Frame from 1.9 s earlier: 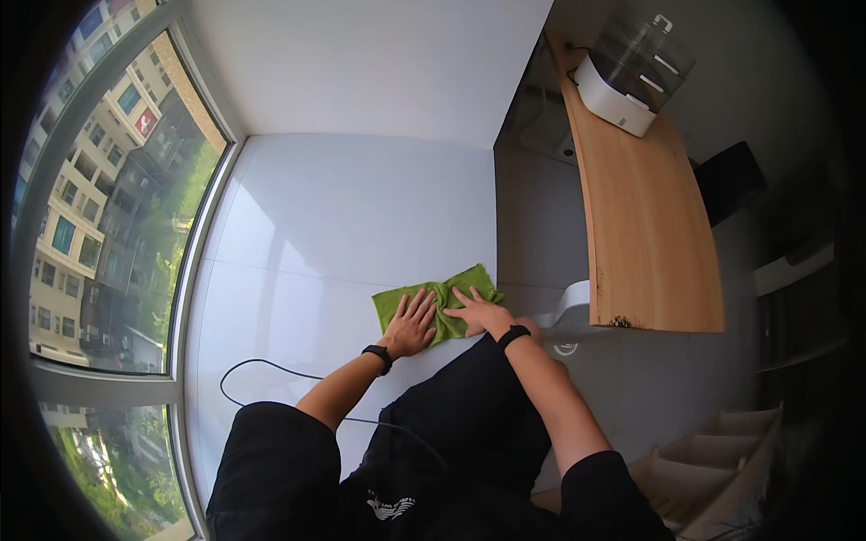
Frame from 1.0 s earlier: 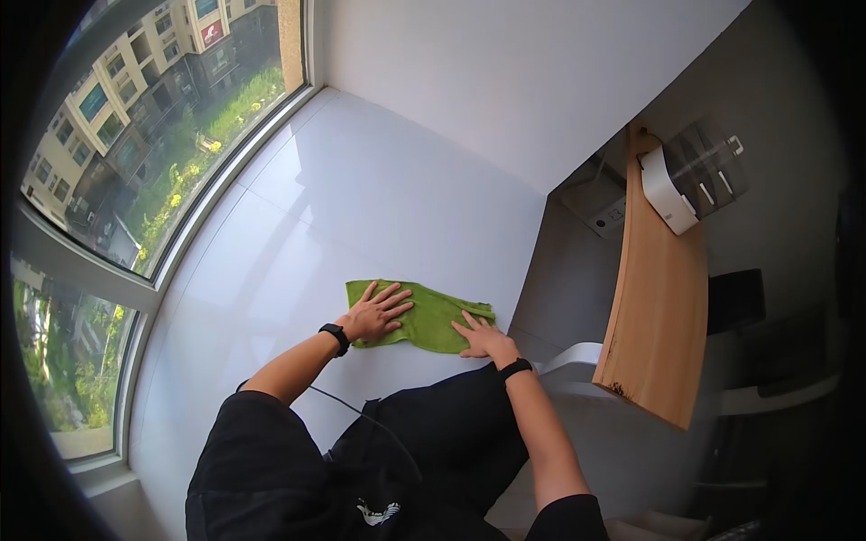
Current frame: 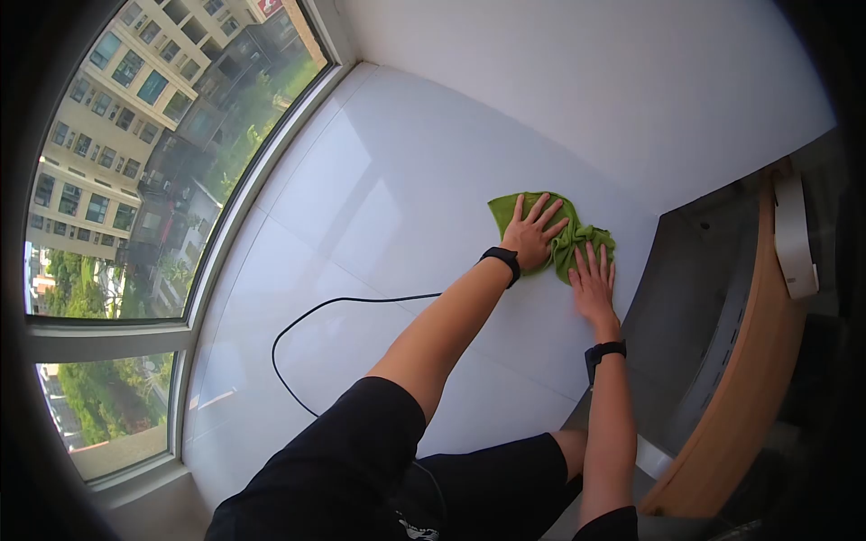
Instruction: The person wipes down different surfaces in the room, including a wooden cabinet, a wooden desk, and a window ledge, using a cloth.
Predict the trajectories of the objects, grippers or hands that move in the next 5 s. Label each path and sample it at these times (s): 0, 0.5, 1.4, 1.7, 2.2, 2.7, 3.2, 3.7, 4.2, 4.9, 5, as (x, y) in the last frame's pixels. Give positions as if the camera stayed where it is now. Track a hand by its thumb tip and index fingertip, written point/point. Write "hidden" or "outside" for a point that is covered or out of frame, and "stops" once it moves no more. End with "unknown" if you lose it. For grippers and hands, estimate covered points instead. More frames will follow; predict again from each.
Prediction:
green cleaning cloth: (566, 235) (573, 230) (582, 231) (579, 270) (528, 400) outside outside outside outside outside outside
left hand: (553, 245)/(566, 218) (561, 237)/(576, 215) (565, 254)/(576, 229) (559, 289)/(578, 264) (497, 389)/(515, 367) outside outside outside outside outside outside
right hand: (572, 272)/(578, 250) (578, 251)/(585, 234) (584, 270)/(598, 249) (587, 288)/(594, 295) (558, 418)/(559, 411) outside/(593, 540) outside outside outside outside outside

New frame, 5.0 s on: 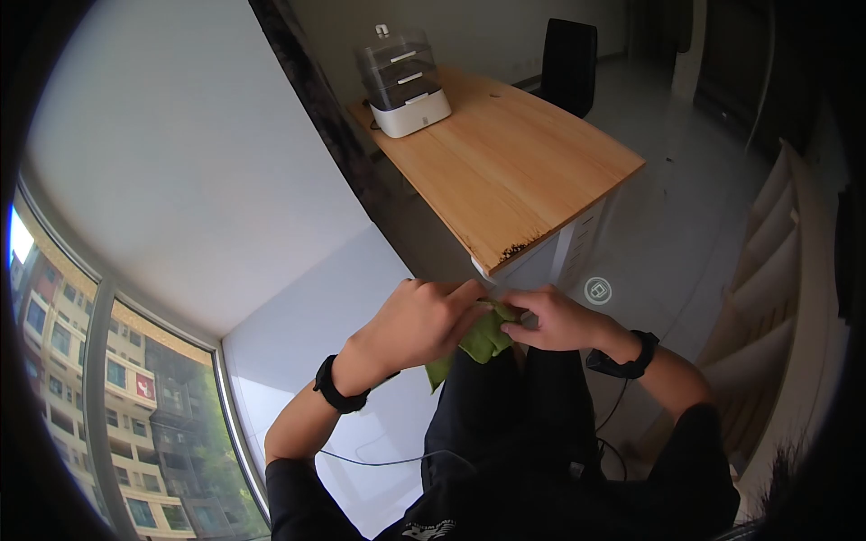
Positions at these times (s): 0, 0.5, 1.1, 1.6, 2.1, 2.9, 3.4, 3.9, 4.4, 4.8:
green cleaning cloth: (483, 338) (498, 318) (498, 317) (496, 294) (510, 217) (480, 199) (453, 177) (436, 162) (421, 149) (418, 147)
left hand: (481, 311)/(470, 304) (439, 340)/(429, 329) (414, 309)/(393, 316) (401, 276)/(405, 278) (476, 228)/(468, 215) (461, 199)/(461, 186) (444, 184)/(443, 171) unknown
right hand: (508, 330)/(498, 313) (553, 307)/(546, 300) (600, 289)/(587, 283) (604, 251)/(597, 255) (539, 214)/(544, 195) unknown

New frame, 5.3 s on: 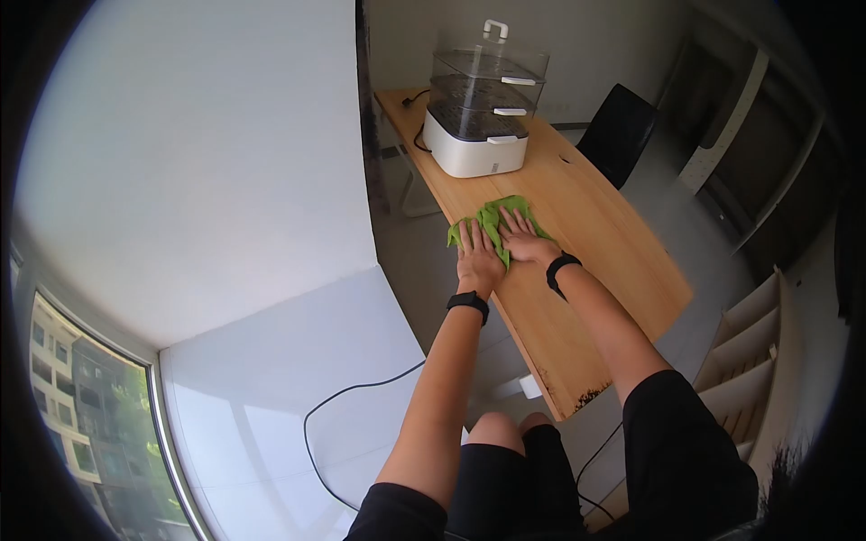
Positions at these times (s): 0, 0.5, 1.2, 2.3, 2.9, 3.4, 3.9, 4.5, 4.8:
green cleaning cloth: (492, 226) (551, 319) (605, 371) (647, 322) (654, 309) (648, 332) (607, 352) (557, 317) (542, 296)
left hand: (496, 252)/(481, 227) (555, 354)/(542, 325) (574, 415)/(589, 386) (638, 347)/(647, 322) (649, 337)/(657, 312) (638, 369)/(643, 338) (602, 372)/(593, 344) (545, 324)/(530, 299) (530, 300)/(516, 277)
right hand: (495, 241)/(493, 220) (554, 324)/(549, 297) (613, 377)/(610, 350) (662, 311)/(666, 295) (663, 303)/(669, 292) (660, 324)/(665, 311) (618, 349)/(623, 323) (577, 334)/(564, 299) (560, 312)/(550, 277)

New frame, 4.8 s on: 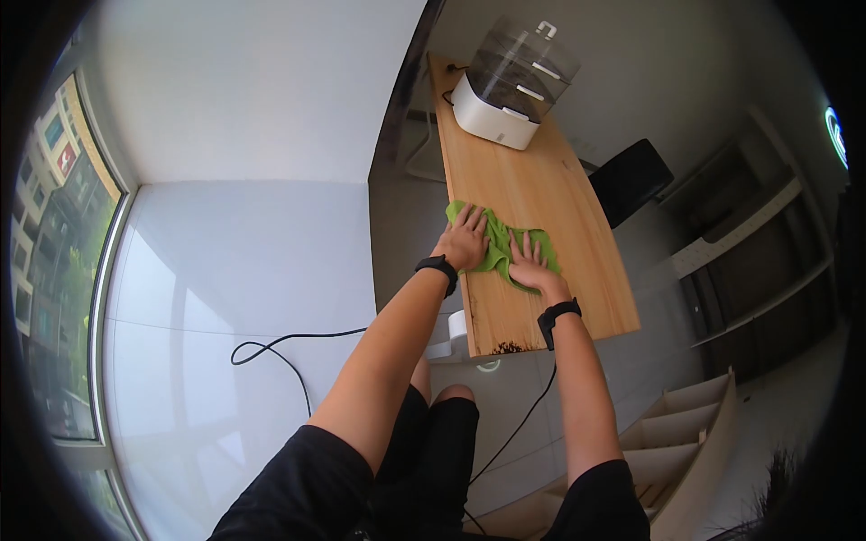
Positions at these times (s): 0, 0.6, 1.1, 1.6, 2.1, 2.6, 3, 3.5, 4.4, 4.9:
green cleaning cloth: (498, 243) (490, 206) (484, 173) (479, 152) (476, 159) (483, 191) (488, 236) (495, 281) (500, 272) (500, 247)
left hand: (487, 240)/(481, 217) (479, 200)/(474, 183) (472, 169)/(468, 156) (464, 147)/(462, 138) (469, 152)/(462, 141) (473, 189)/(474, 178) (478, 237)/(479, 219) (475, 279)/(482, 258) (479, 273)/(488, 251) (486, 243)/(486, 220)
right hand: (510, 265)/(511, 233) (495, 218)/(504, 196) (491, 184)/(499, 169) (487, 162)/(497, 150) (479, 172)/(487, 160) (480, 207)/(485, 195) (486, 256)/(491, 237) (492, 309)/(498, 284) (502, 302)/(503, 279) (496, 267)/(501, 246)

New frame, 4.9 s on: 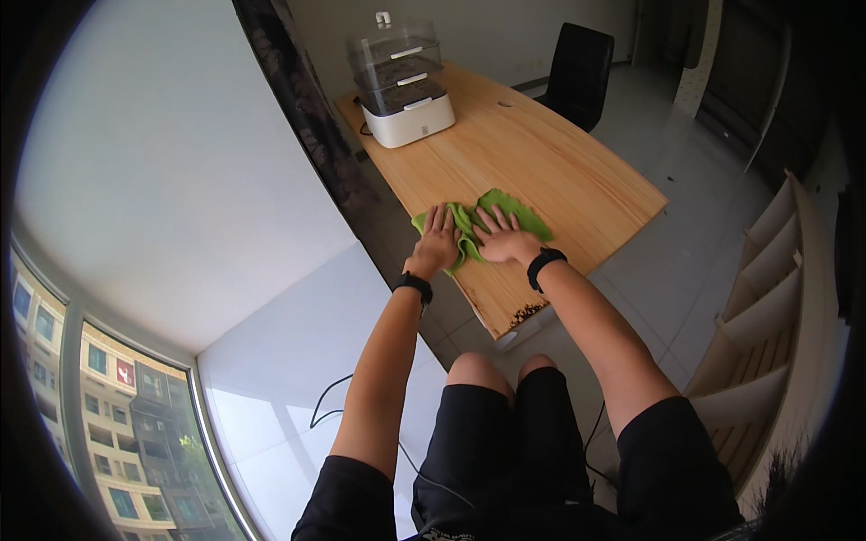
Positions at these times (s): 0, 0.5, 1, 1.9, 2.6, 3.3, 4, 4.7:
green cleaning cloth: (472, 226) (465, 214) (442, 189) (428, 162) (473, 223) (576, 440) outside outside
left hand: (458, 231)/(448, 211) (452, 219)/(440, 201) (429, 189)/(418, 177) (413, 168)/(403, 157) (453, 237)/(447, 213) (526, 443)/(541, 446) outside outside
right hand: (476, 247)/(474, 224) (474, 234)/(471, 214) (452, 201)/(450, 181) (428, 167)/(432, 154) (470, 258)/(471, 233) (609, 429)/(616, 414) outside unknown

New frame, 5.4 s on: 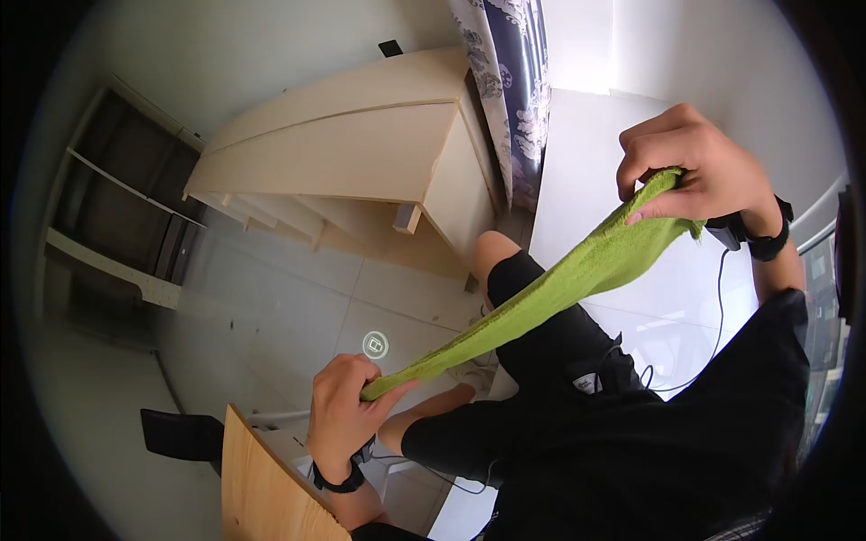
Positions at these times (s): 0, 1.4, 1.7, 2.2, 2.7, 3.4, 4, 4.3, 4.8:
green cleaning cloth: (548, 293) (458, 191) (392, 202) (402, 180) (411, 165) (390, 116) (382, 144) (378, 130) (407, 153)
left hand: (404, 383)/(375, 379) (368, 270)/(373, 263) (334, 275)/(333, 259) (398, 191)/(381, 172) (411, 168)/(398, 145) (324, 150)/(314, 117) (350, 156)/(341, 131) (322, 160)/(307, 145) (400, 181)/(371, 175)
right hand: (635, 229)/(634, 196) (509, 126)/(500, 128) (465, 105)/(461, 94) (403, 171)/(399, 154) (411, 148)/(409, 133) (473, 105)/(461, 78) (420, 131)/(406, 109) (430, 96)/(428, 68) (420, 135)/(422, 115)

